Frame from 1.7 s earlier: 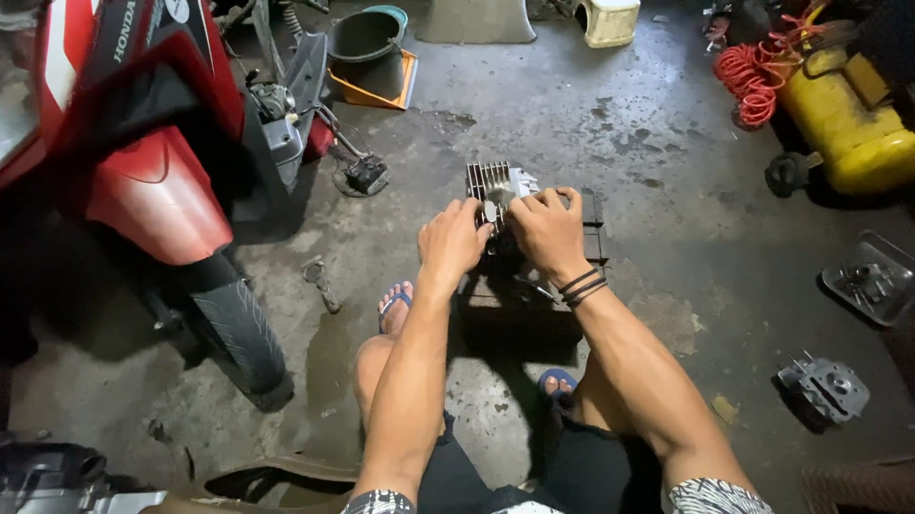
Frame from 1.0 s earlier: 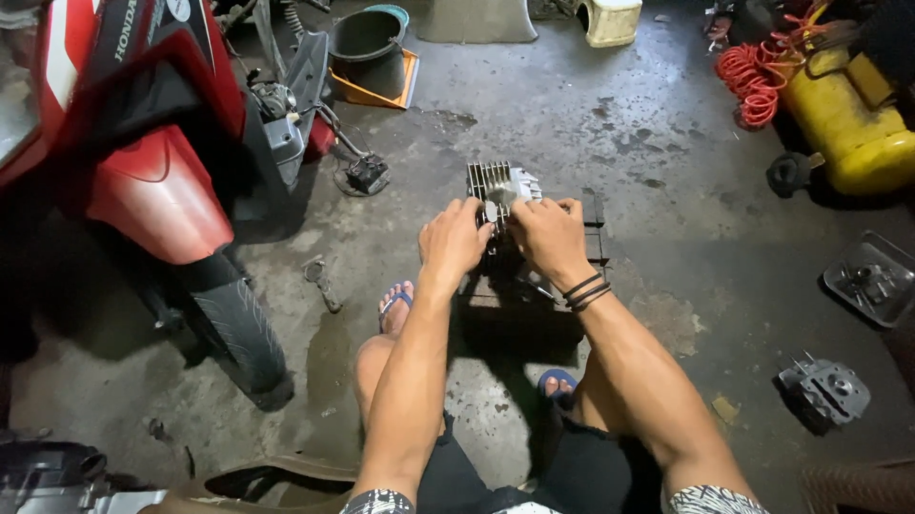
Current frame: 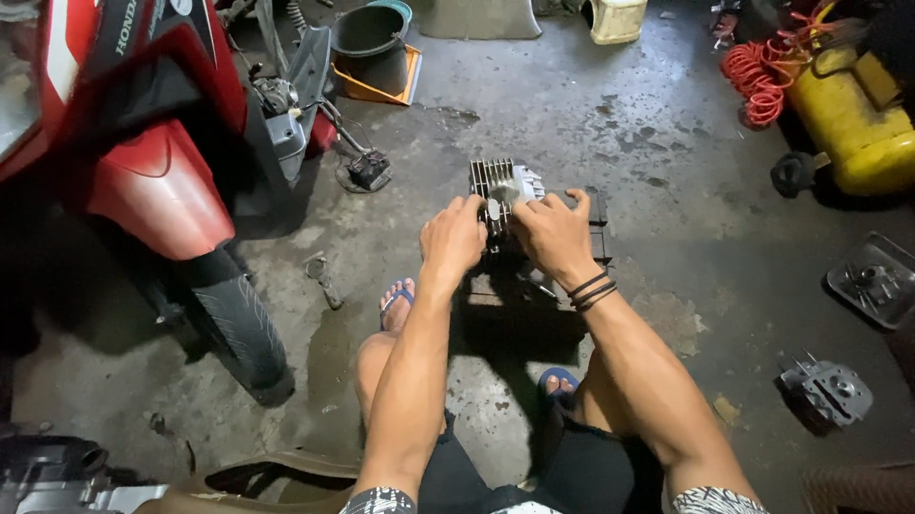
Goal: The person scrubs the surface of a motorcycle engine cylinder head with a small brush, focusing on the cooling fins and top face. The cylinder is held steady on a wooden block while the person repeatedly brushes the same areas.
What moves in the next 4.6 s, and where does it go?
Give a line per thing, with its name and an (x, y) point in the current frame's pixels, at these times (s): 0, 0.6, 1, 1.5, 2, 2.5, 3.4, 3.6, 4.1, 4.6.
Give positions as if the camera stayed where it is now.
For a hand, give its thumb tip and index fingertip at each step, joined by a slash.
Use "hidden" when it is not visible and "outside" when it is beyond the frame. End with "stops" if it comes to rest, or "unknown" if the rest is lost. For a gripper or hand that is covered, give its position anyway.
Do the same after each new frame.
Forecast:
right hand: (514, 221)/(524, 220) (516, 221)/(526, 218) (511, 217)/(519, 216) (495, 220)/(505, 216) (494, 218)/(502, 219) (490, 216)/(503, 221) (491, 217)/(505, 219) (493, 211)/(506, 220) (493, 217)/(505, 219) (494, 220)/(505, 220)

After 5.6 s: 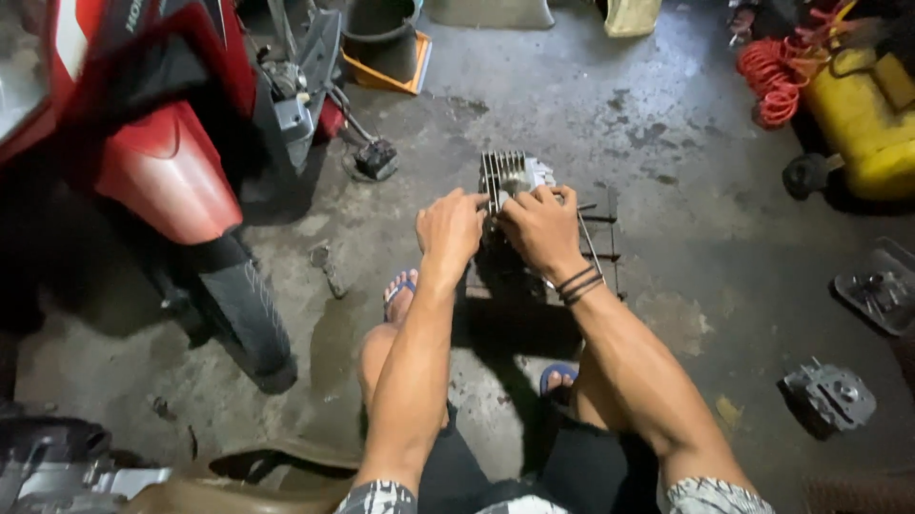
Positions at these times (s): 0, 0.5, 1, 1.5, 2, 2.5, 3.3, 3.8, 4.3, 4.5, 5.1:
small brush: (505, 201) (502, 211) (508, 223) (508, 211) (510, 207) (507, 201) stops
right hand: (501, 216)/(512, 216) (504, 222)/(510, 220) (512, 238)/(512, 237) (507, 221)/(506, 208) (508, 212)/(507, 207) (510, 212)/(510, 209) (500, 210)/(511, 210) (503, 213)/(512, 212) (504, 204)/(512, 211) (505, 204)/(513, 209) (503, 212)/(510, 210)

